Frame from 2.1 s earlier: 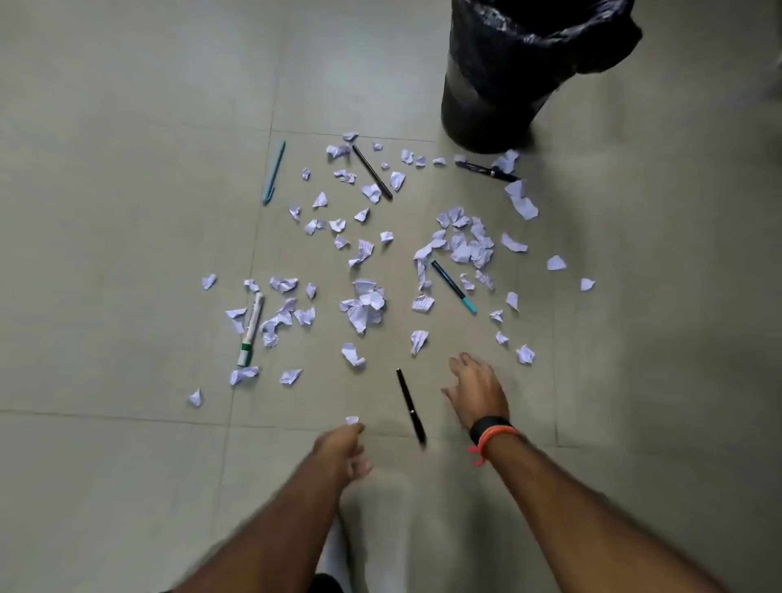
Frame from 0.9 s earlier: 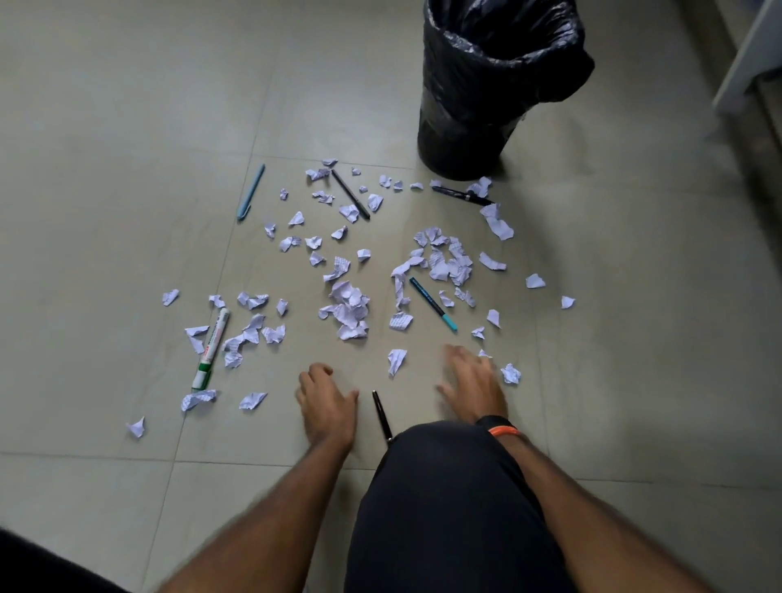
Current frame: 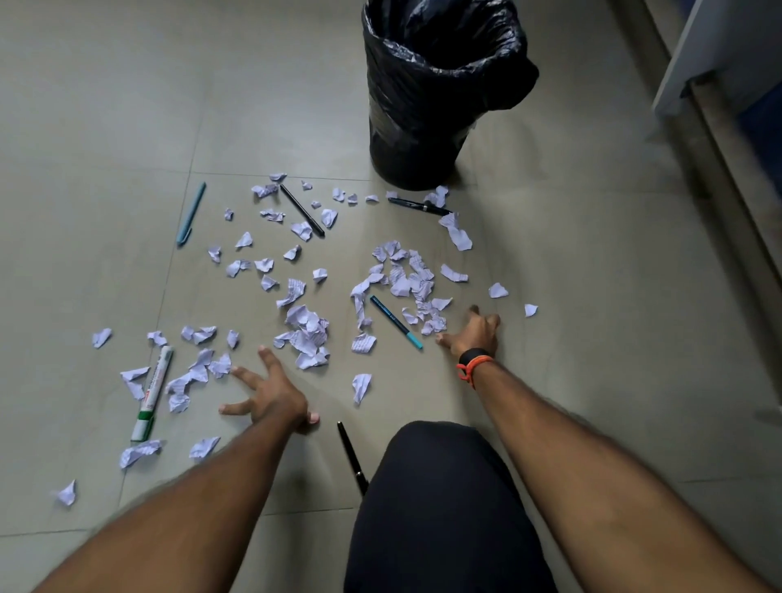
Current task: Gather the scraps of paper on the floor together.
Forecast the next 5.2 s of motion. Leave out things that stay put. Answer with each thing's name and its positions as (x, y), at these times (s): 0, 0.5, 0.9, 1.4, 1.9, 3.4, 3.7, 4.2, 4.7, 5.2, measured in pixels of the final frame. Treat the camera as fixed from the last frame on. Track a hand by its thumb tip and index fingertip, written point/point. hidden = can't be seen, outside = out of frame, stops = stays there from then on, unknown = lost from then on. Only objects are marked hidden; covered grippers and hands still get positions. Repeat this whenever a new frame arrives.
left hand: (315, 417)/(262, 348) (323, 412)/(265, 333) (321, 412)/(267, 337) (331, 358)/(274, 312) (324, 357)/(275, 312) (329, 333)/(272, 309) stops
right hand: (433, 338)/(466, 319) (423, 332)/(430, 303) (525, 311)/(529, 308) (472, 242)/(479, 231) (448, 240)/(436, 231) (356, 200)/(354, 206) (354, 211)/(331, 197) (335, 206)/(308, 198) (323, 204)/(312, 211) (296, 189)/(289, 194)

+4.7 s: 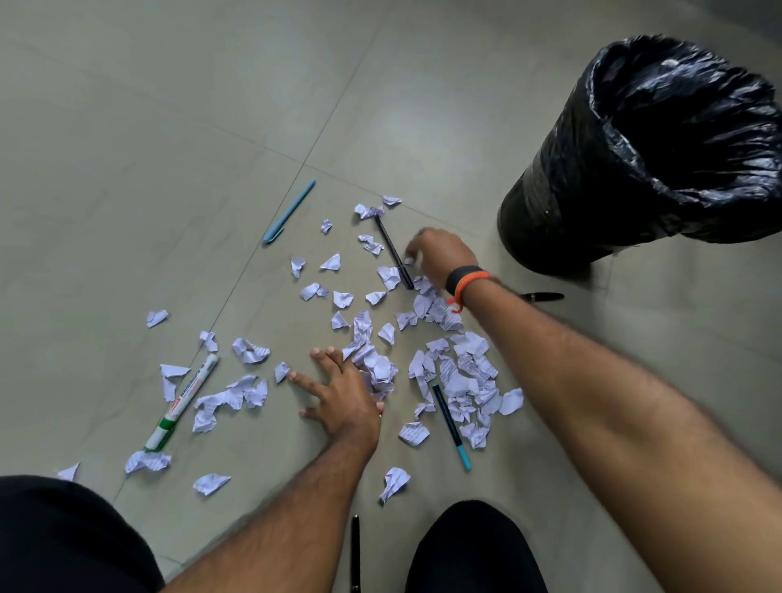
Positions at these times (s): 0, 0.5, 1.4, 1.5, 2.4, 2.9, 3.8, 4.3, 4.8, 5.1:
crumpled white paper scraps: (401, 357) (404, 359) (406, 359) (408, 359) (422, 368) (404, 345) (366, 357) (368, 353) (369, 367) (364, 366)
left hand: (382, 403)/(332, 351) (382, 402)/(334, 352) (380, 399)/(330, 349) (379, 399)/(330, 349) (384, 380)/(355, 366) (373, 391)/(368, 390) (332, 402)/(315, 399) (348, 420)/(322, 368) (319, 422)/(294, 396) (313, 459)/(296, 438)
right hand: (431, 258)/(414, 258) (408, 230)/(397, 228) (398, 229)/(379, 223) (412, 242)/(390, 234) (482, 444)/(515, 386) (443, 367)/(451, 333) (414, 372)/(420, 346) (432, 328)/(411, 308) (443, 405)/(440, 372) (388, 424)/(403, 399)

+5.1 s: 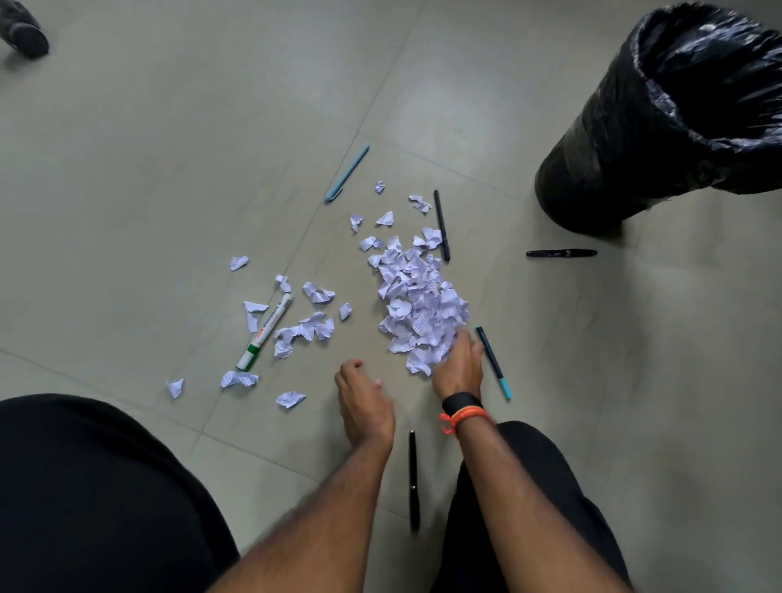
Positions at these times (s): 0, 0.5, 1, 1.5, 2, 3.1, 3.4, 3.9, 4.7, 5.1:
crumpled white paper scraps: (419, 306) (411, 304) (411, 305) (414, 302) (418, 292) (404, 304) (414, 302) (411, 307) (401, 320) (397, 325)
left hand: (376, 381)/(361, 364) (280, 402)/(238, 399) (188, 390)/(179, 375) (248, 302)/(209, 306) (269, 280)/(233, 254) (345, 297)/(319, 268) (332, 319)/(320, 300) (351, 302)/(333, 229) (349, 297)/(332, 226) (344, 297)/(332, 227)
right hand: (441, 354)/(452, 335) (319, 387)/(307, 382) (259, 403)/(249, 396) (303, 367)/(296, 365) (369, 319)/(358, 317) (400, 274)/(390, 269) (379, 273)/(369, 266) (409, 209)/(392, 179) (393, 248)/(373, 240) (419, 278)/(392, 257)

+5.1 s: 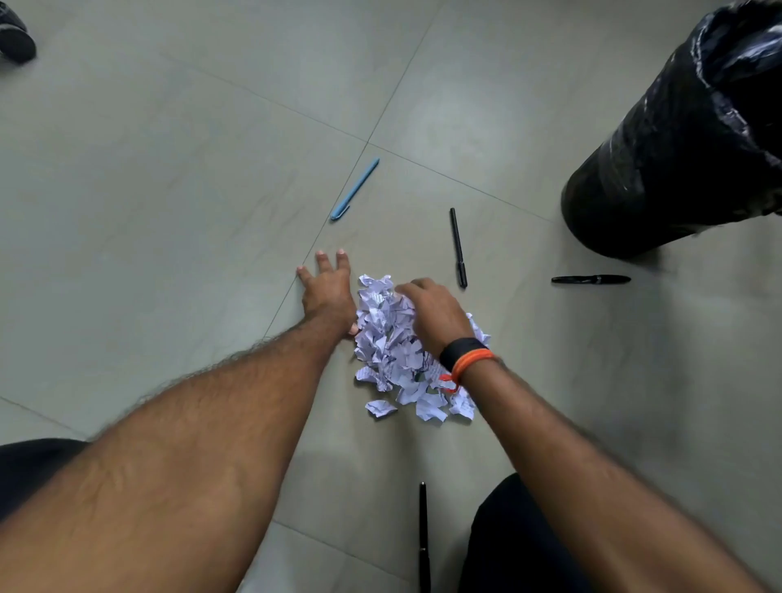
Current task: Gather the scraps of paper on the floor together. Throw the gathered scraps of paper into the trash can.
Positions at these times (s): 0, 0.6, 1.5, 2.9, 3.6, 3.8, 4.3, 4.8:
crumpled white paper scraps: (406, 352) (403, 342) (480, 238) (416, 365) (416, 365) (416, 365) (418, 363) (423, 360)
left hand: (349, 327)/(336, 249) (366, 355)/(378, 269) (491, 242)/(504, 224) (571, 227)/(587, 223) (451, 267)/(453, 249) (411, 276)/(406, 241) (404, 284)/(402, 235) (407, 288)/(402, 237)
right hand: (433, 309)/(403, 284) (443, 375)/(439, 303) (585, 250)/(594, 251) (644, 255)/(644, 241) (521, 234)/(522, 241) (517, 212)/(511, 218) (502, 250)/(487, 242) (531, 287)/(509, 261)

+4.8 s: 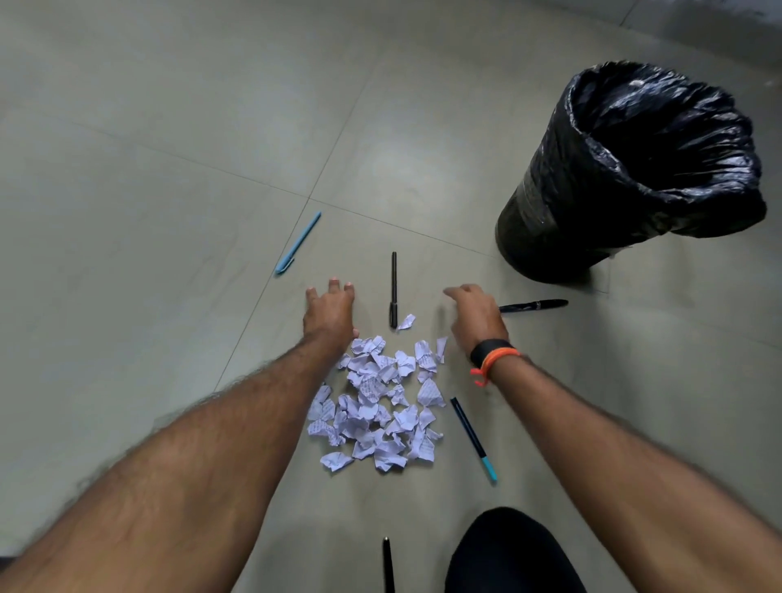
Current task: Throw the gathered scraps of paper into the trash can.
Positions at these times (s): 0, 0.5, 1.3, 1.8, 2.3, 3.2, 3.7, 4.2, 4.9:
crumpled white paper scraps: (381, 403) (378, 407) (355, 397) (356, 375) (416, 289) (691, 126) (384, 406) (384, 406) (352, 390)
left hand: (355, 333)/(346, 283) (362, 350)/(344, 329) (343, 422)/(354, 376) (326, 389)/(331, 386) (382, 300)/(385, 296) (718, 63)/(703, 46) (595, 207)/(603, 207) (364, 427)/(376, 417) (332, 398)/(293, 372)
right hand: (473, 319)/(452, 296) (434, 353)/(408, 327) (363, 438)/(357, 383) (393, 386)/(386, 380) (465, 302)/(463, 293) (731, 131)/(721, 98) (625, 214)/(632, 196) (439, 457)/(434, 432) (402, 424)/(426, 393)

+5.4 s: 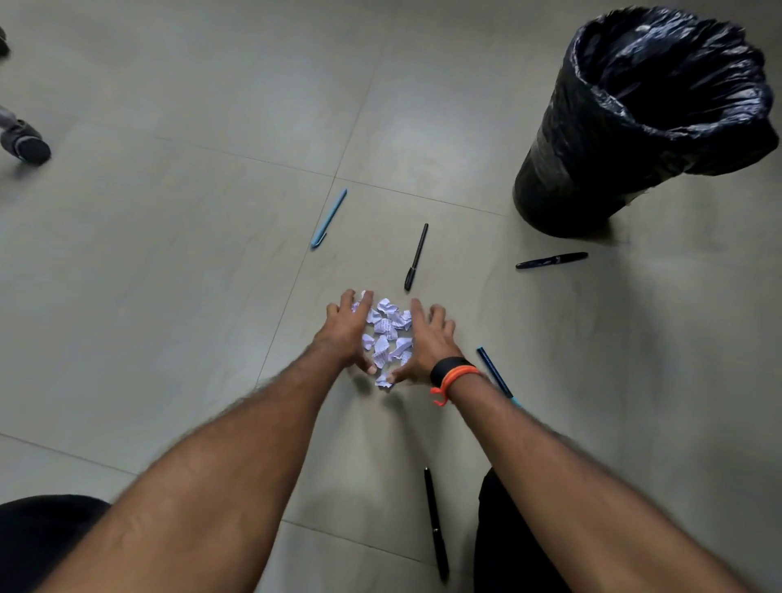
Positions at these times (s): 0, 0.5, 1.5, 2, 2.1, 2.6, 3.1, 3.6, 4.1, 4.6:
crumpled white paper scraps: (386, 336) (392, 342) (719, 19) (681, 110) (681, 110) (681, 110) (421, 355) (556, 194) (659, 101) hidden
left hand: (376, 375)/(368, 295) (377, 343)/(382, 339) (674, 25)/(660, 21) (662, 28)/(686, 30) (656, 44)/(678, 40) (425, 271)/(435, 264) (387, 342)/(388, 322) (528, 183)/(530, 179) (618, 65)/(629, 51) (630, 11)/(633, 0)
right hand: (385, 382)/(415, 302) (398, 345)/(389, 343) (683, 58)/(697, 51) (694, 72)/(722, 57) (698, 68)/(715, 55) (488, 265)/(487, 257) (421, 357)/(418, 353) (555, 200)/(559, 202) (683, 112)/(690, 98) (739, 74)/(734, 60)

